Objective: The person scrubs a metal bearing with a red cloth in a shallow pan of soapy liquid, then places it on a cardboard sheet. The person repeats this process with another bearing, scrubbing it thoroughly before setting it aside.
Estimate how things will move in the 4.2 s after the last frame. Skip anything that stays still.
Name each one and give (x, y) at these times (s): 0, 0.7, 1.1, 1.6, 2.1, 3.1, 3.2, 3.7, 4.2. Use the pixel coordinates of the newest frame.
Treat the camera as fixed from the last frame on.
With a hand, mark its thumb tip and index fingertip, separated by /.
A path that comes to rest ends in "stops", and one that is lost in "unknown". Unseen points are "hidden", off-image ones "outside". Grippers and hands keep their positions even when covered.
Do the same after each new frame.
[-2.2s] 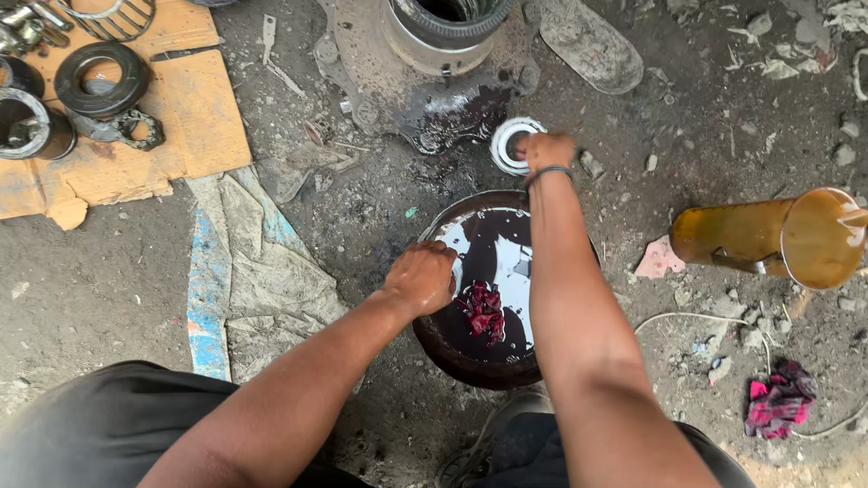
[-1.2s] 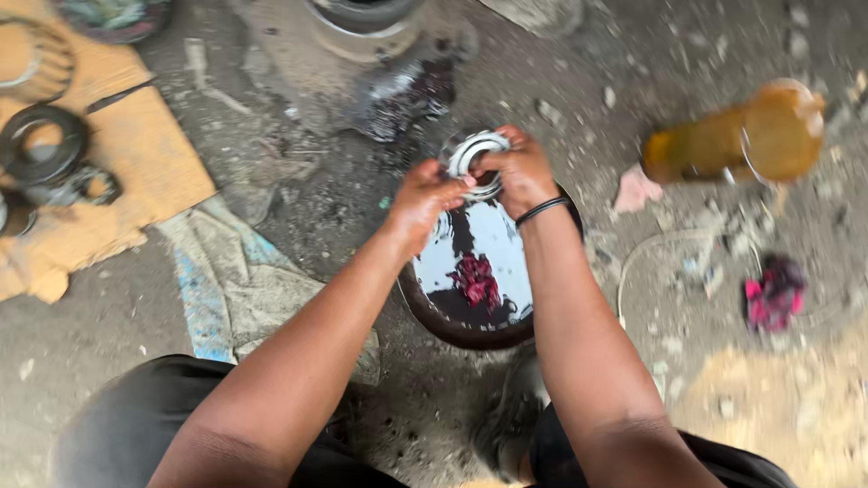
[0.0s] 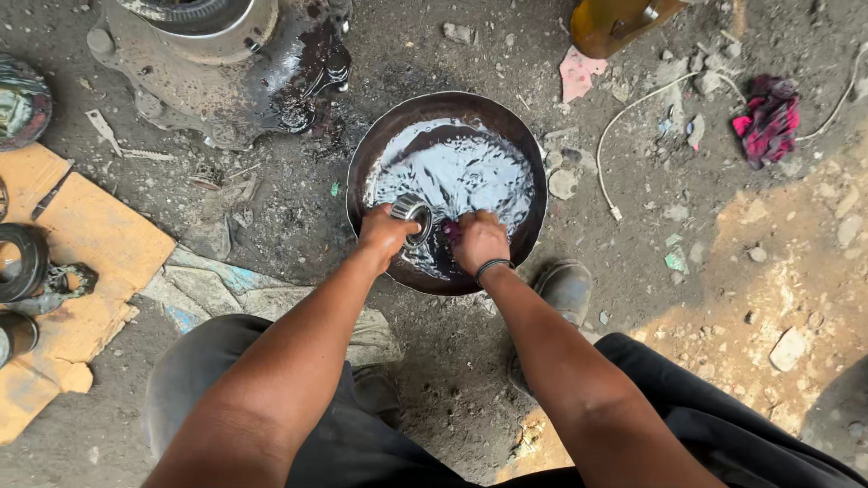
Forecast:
silver roller bearing: (411, 220) (415, 227) (418, 230) (427, 218) (437, 202) (436, 199) (442, 199) (435, 189) (425, 199)
wet dark red cloth: (452, 233) hidden hidden (417, 194) (452, 191) (443, 151) (446, 161) (457, 206) (441, 222)
left hand: (419, 228)/(407, 214) (412, 233)/(397, 204) (422, 234)/(412, 214) (426, 213)/(419, 203) (439, 227)/(431, 181) (439, 215)/(432, 177) (443, 213)/(439, 178) (440, 189)/(426, 161) (437, 224)/(424, 204)
right hand: (456, 242)/(459, 223) (457, 239)/(460, 216) (453, 255)/(450, 231) (423, 193)/(420, 186) (457, 171)/(446, 173) (426, 155)/(433, 161) (430, 148)/(432, 157) (462, 152)/(446, 161) (450, 184)/(442, 193)

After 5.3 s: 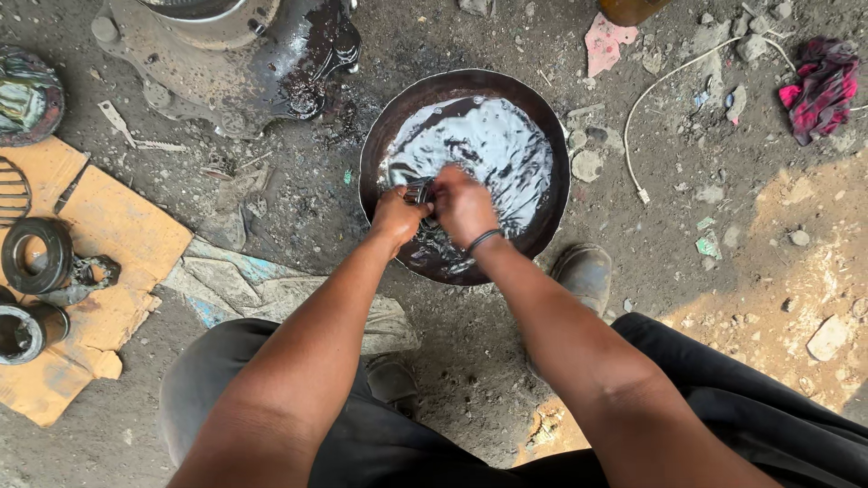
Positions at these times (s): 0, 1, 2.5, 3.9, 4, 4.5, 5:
wet dark red cloth: hidden (441, 214) (437, 208) (432, 237) (449, 227) hidden hidden
right hand: (446, 196)/(439, 189) (446, 185)/(443, 180) (450, 200)/(436, 184) (441, 219)/(432, 218) (460, 200)/(458, 202) (473, 228)/(473, 223) (470, 208)/(472, 202)

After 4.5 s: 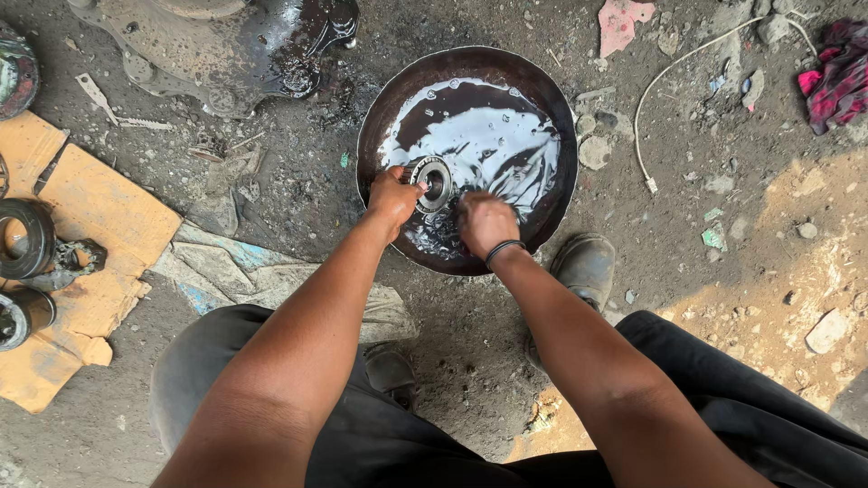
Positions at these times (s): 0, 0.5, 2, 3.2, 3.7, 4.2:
wet dark red cloth: hidden hidden (446, 197) (453, 220) (458, 204) (463, 187)
left hand: (424, 186)/(406, 172) (428, 187)/(410, 170) (436, 196)/(415, 171) (436, 188)/(414, 171) (437, 212)/(417, 178) (440, 205)/(407, 172)
right hand: (474, 213)/(473, 208) (470, 193)/(473, 186) (457, 174)/(452, 171) (457, 193)/(459, 192) (475, 196)/(476, 177) (466, 176)/(461, 171)

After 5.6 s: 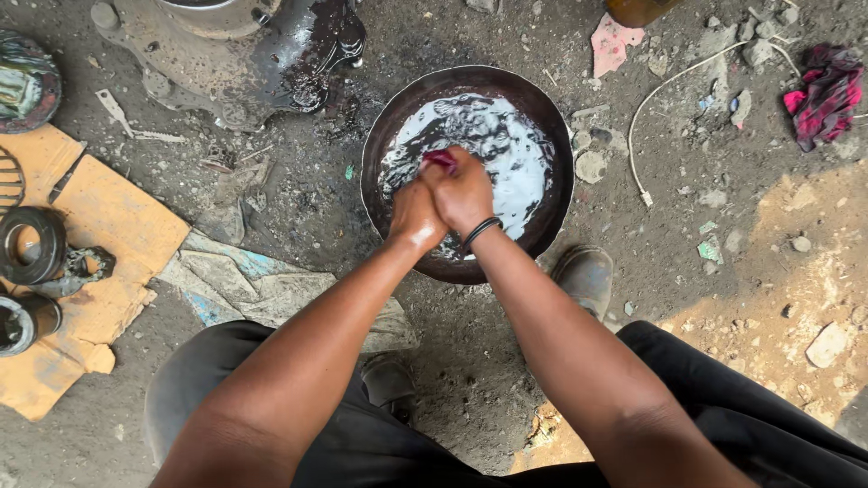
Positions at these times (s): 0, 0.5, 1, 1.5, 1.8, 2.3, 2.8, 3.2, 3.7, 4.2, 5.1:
silver roller bearing: hidden hidden (444, 177) (461, 203) (440, 195) (437, 205) (430, 188) (484, 203) (478, 201) (459, 191) (421, 191)
wet dark red cloth: (439, 160) (458, 143) (474, 168) (481, 207) (497, 176) (473, 183) (447, 190) (478, 171) (479, 169) (468, 171) (459, 203)
left hand: (449, 207)/(444, 196) (470, 200)/(454, 173) (442, 171)/(437, 165) (466, 231)/(454, 201) (446, 216)/(438, 199) (437, 216)/(419, 195) (435, 200)/(426, 183) (477, 228)/(467, 188) (481, 225)/(464, 190) (464, 213)/(455, 189) (419, 176)/(417, 177)
right hand: (434, 168)/(435, 166) (446, 154)/(453, 161) (484, 134)/(458, 152) (491, 185)/(476, 184) (494, 174)/(506, 161) (483, 225)/(487, 189) (450, 183)/(450, 171) (479, 148)/(474, 158) (482, 156)/(477, 162) (459, 144)/(455, 149) (466, 212)/(470, 185)

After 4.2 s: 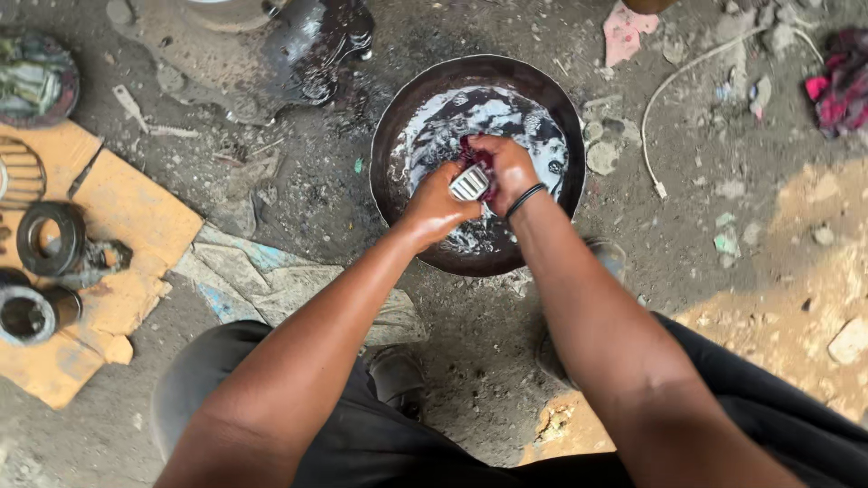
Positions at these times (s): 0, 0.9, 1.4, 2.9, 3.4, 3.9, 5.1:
silver roller bearing: (469, 183) (431, 182) (422, 178) (449, 178) (437, 169) (426, 176) (434, 180)
wet dark red cloth: (479, 163) (468, 195) (459, 197) hidden hidden (512, 177) (512, 177)
left hand: (474, 205)/(465, 180) (429, 166)/(427, 168) (415, 156)/(425, 164) (452, 165)/(443, 174) (430, 133)/(449, 154) (417, 119)/(443, 138) (422, 128)/(442, 137)
right hand: (470, 134)/(466, 140) (476, 204)/(480, 177) (461, 195)/(455, 179) (489, 149)/(505, 149) (468, 162)/(467, 139) (444, 211)/(427, 146) (438, 219)/(460, 147)

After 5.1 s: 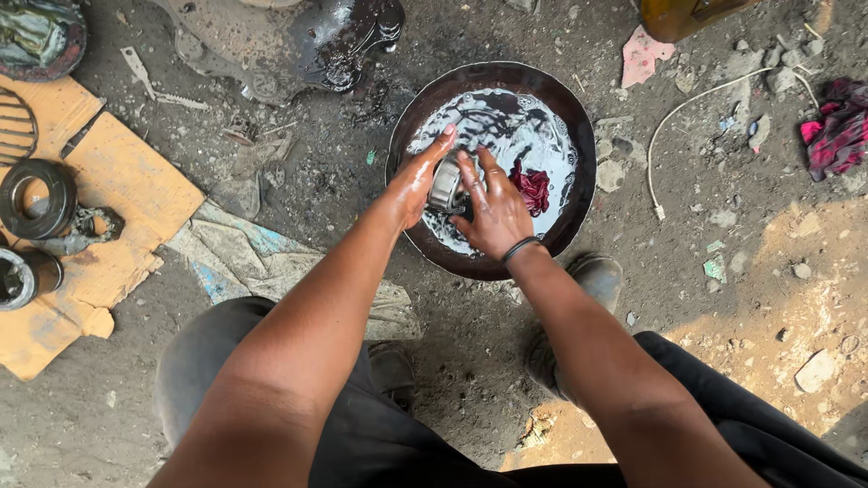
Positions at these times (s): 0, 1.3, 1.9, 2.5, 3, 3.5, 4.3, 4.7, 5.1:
left hand: (448, 131)/(459, 142) (451, 135)/(457, 152) (454, 139)/(456, 150) (456, 135)/(463, 151) (457, 137)/(464, 151) (454, 137)/(461, 153) (452, 127)/(454, 146) (446, 131)/(455, 149) (450, 144)/(451, 167)
right hand: (449, 222)/(478, 154) (450, 176)/(469, 162) (447, 191)/(482, 170) (450, 190)/(470, 192) (452, 190)/(468, 189) (452, 196)/(474, 181) (484, 191)/(456, 225) (471, 138)/(492, 142) (479, 146)/(490, 121)

